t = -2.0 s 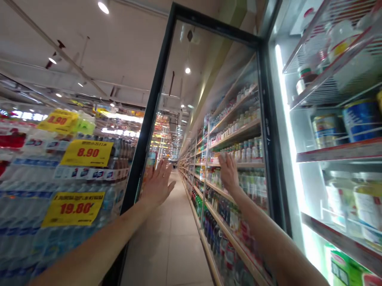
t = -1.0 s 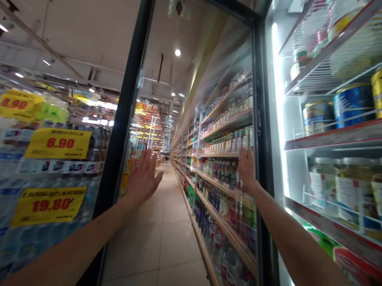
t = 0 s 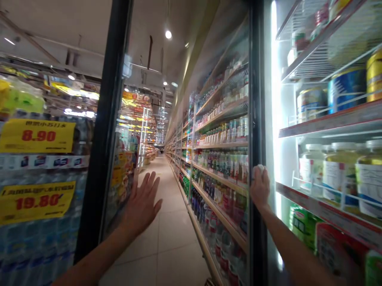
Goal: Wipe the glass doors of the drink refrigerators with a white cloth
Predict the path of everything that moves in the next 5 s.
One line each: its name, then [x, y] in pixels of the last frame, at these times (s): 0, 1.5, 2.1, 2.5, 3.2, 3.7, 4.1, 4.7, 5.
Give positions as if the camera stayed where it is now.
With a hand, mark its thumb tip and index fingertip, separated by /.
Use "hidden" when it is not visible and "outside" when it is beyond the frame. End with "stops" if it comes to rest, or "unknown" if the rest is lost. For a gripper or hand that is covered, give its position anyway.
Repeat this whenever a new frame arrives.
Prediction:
white patterned cloth: [260, 171] [236, 204] [209, 206] [202, 211] [215, 222] [216, 239] [204, 235] [153, 263] [146, 244]
left hand: [161, 198]/[159, 179] [157, 257]/[166, 233] [151, 265]/[157, 238] [150, 270]/[156, 241] [160, 279]/[166, 249] outside/[166, 256] outside/[160, 259] outside/[131, 265] outside/[123, 263]
right hand: [253, 180]/[254, 169] [230, 214]/[232, 199] [204, 220]/[202, 203] [199, 227]/[195, 210] [210, 237]/[209, 221] [211, 248]/[215, 230] [201, 251]/[201, 233] [158, 273]/[144, 264] [154, 248]/[142, 240]

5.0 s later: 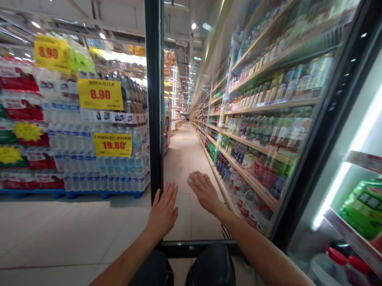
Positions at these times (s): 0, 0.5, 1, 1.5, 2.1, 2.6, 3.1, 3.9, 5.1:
white patterned cloth: [193, 180] [175, 171] [188, 140] [190, 156] [204, 152] [193, 127] [173, 134] [186, 126] [249, 116]
left hand: [176, 205]/[178, 187] [177, 208]/[180, 192] [179, 195]/[179, 177] [194, 163]/[193, 145] [202, 154]/[201, 145] [191, 137]/[194, 134] [170, 143]/[175, 138] [171, 141]/[174, 138] [161, 129]/[147, 111]
right hand: [199, 184]/[190, 177] [175, 177]/[165, 170] [190, 152]/[182, 142] [193, 165]/[190, 152] [208, 155]/[204, 146] [203, 140]/[199, 135] [181, 155]/[172, 146] [184, 138]/[177, 133] [236, 130]/[238, 115]

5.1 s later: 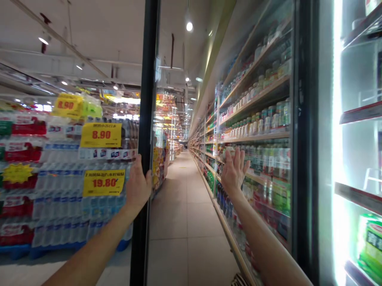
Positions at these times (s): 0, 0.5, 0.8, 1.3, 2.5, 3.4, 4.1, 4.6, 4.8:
white patterned cloth: [231, 153] [250, 167] [256, 179] [274, 196] [204, 225] [196, 210] [158, 237] [163, 211] [174, 209]
left hand: [150, 171]/[138, 155] [148, 172]/[138, 158] [149, 172]/[137, 158] [151, 175]/[140, 158] [169, 255]/[174, 229] [163, 247]/[164, 223] [145, 250]/[146, 226] [146, 249]/[146, 225] [151, 248]/[150, 224]
right hand: [222, 166]/[221, 153] [240, 176]/[245, 163] [248, 190]/[246, 178] [261, 203]/[266, 191] [210, 239]/[200, 224] [196, 221]/[187, 211] [161, 241]/[153, 236] [167, 225]/[158, 219] [175, 220]/[166, 213]

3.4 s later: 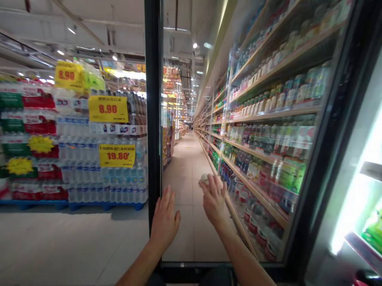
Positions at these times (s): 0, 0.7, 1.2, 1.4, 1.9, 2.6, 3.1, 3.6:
white patterned cloth: [205, 180] [171, 200] [174, 180] [184, 178] [206, 187] [228, 172] [244, 167] [250, 173]
left hand: [175, 208]/[176, 189] [160, 209]/[159, 190] [161, 208]/[160, 189] [165, 208]/[163, 189] [183, 193]/[186, 175] [191, 195]/[195, 177] [203, 191]/[209, 175] [205, 189]/[211, 174]
right hand: [205, 190]/[197, 181] [173, 203]/[166, 199] [178, 191]/[170, 186] [185, 187]/[177, 181] [209, 190]/[201, 184] [229, 183]/[221, 175] [237, 176]/[237, 162] [247, 183]/[247, 170]

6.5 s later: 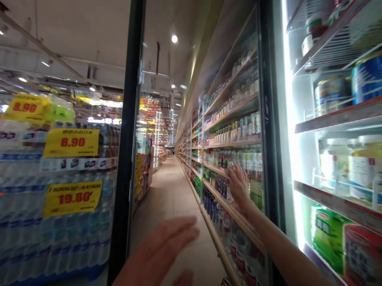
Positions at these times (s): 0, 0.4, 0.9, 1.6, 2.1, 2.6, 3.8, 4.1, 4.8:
white patterned cloth: [233, 169] [211, 177] [227, 162] [198, 159] [151, 157] [159, 167] [205, 138] [218, 150] [260, 156]
left hand: [176, 261]/[181, 227] [155, 206]/[160, 186] [154, 212]/[159, 189] [148, 219]/[156, 196] [147, 235]/[156, 211] [148, 209]/[155, 188] [158, 195]/[165, 175] [168, 185]/[168, 167] [170, 186]/[167, 167]
right hand: [234, 175]/[230, 166] [216, 185]/[207, 176] [220, 173]/[222, 160] [195, 172]/[190, 159] [152, 171]/[142, 161] [168, 175]/[155, 170] [199, 152]/[195, 140] [217, 159]/[212, 149] [255, 156]/[257, 147]

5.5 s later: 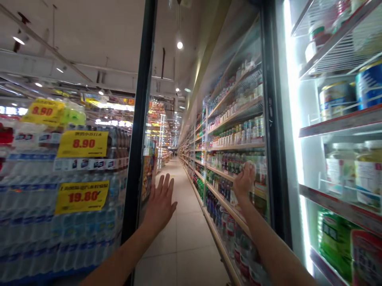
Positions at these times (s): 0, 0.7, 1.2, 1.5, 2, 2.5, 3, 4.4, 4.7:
white patterned cloth: [249, 168] [232, 175] [240, 179] [200, 184] [235, 179] [263, 187] [180, 205] [203, 201] [225, 202]
left hand: [172, 199]/[173, 179] [177, 206]/[175, 186] [174, 213]/[176, 194] [172, 219]/[175, 199] [165, 226]/[169, 205] [174, 225]/[178, 205] [166, 233]/[171, 211] [164, 244]/[169, 220] [175, 246]/[182, 221]
right hand: [242, 171]/[245, 160] [228, 182]/[228, 170] [234, 184]/[236, 173] [198, 196]/[193, 184] [227, 186]/[230, 173] [258, 189]/[261, 178] [186, 215]/[176, 207] [205, 213]/[198, 200] [223, 213]/[218, 201]

